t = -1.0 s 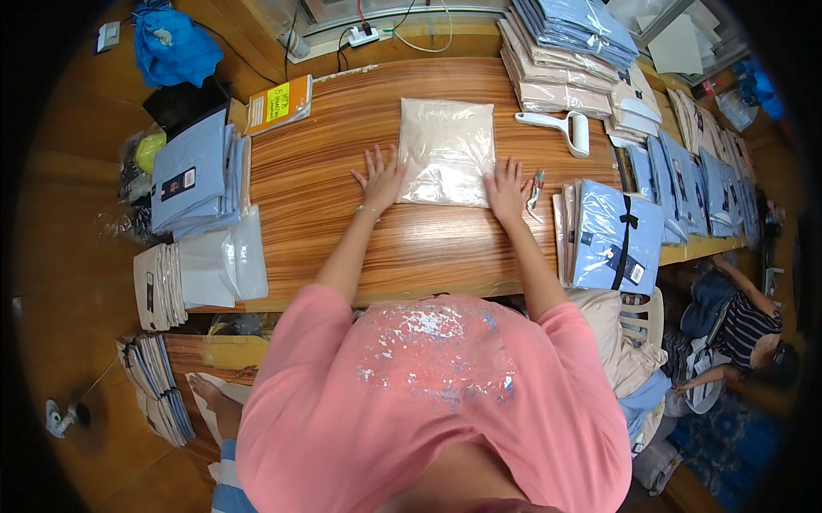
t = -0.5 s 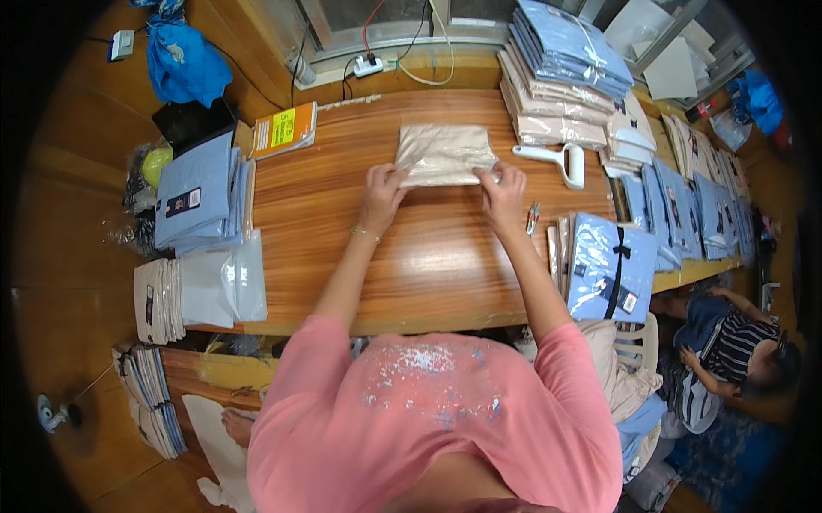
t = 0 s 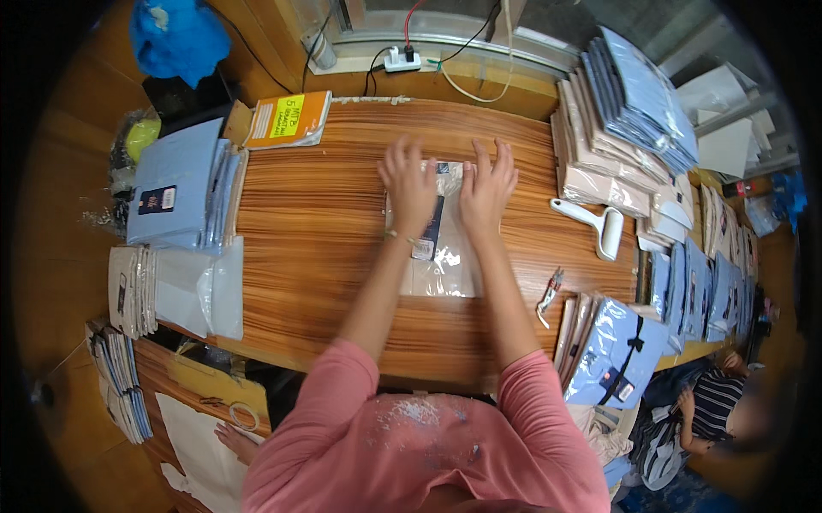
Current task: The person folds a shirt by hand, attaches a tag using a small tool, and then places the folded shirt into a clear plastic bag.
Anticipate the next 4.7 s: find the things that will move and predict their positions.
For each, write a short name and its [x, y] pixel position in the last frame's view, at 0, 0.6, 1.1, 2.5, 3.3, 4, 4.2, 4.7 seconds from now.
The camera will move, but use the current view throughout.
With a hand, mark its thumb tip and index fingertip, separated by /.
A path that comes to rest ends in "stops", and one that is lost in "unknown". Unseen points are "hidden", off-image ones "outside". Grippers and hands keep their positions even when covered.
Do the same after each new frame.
beige folded shirt in clear plastic bag: [441, 228] [439, 225] [440, 230] [429, 301] [362, 299] [385, 289] [385, 288] [258, 292]
beige folded shirt with dark label: [125, 290] [125, 290] [125, 290] [125, 290] [125, 290] [109, 274] [105, 274] [102, 273]
left hand: [426, 159]/[410, 139] [439, 180]/[425, 159] [440, 180]/[427, 158] [414, 257]/[392, 230] [299, 291]/[303, 278] [109, 293]/[109, 290] [102, 293]/[102, 292] [97, 291]/[98, 288]
right hand: [463, 164]/[473, 143] [445, 179]/[450, 160] [444, 180]/[449, 163] [447, 244]/[461, 215] [407, 264]/[398, 251] [417, 264]/[412, 255] [416, 263]/[412, 254] [264, 267]/[261, 232]

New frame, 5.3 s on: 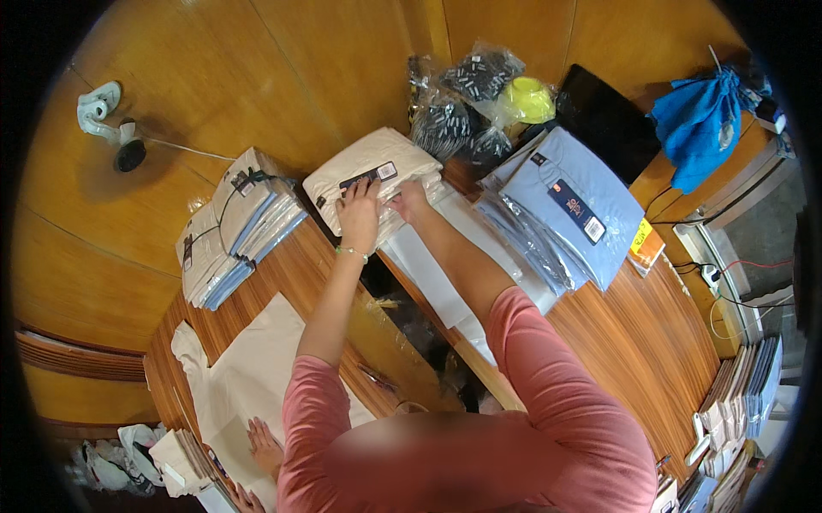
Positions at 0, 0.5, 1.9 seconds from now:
left hand: [377, 196]/[373, 176] [387, 208]/[364, 178] [577, 391]/[598, 375]
right hand: [394, 176]/[398, 167] [464, 324]/[448, 312] [562, 450]/[565, 446]

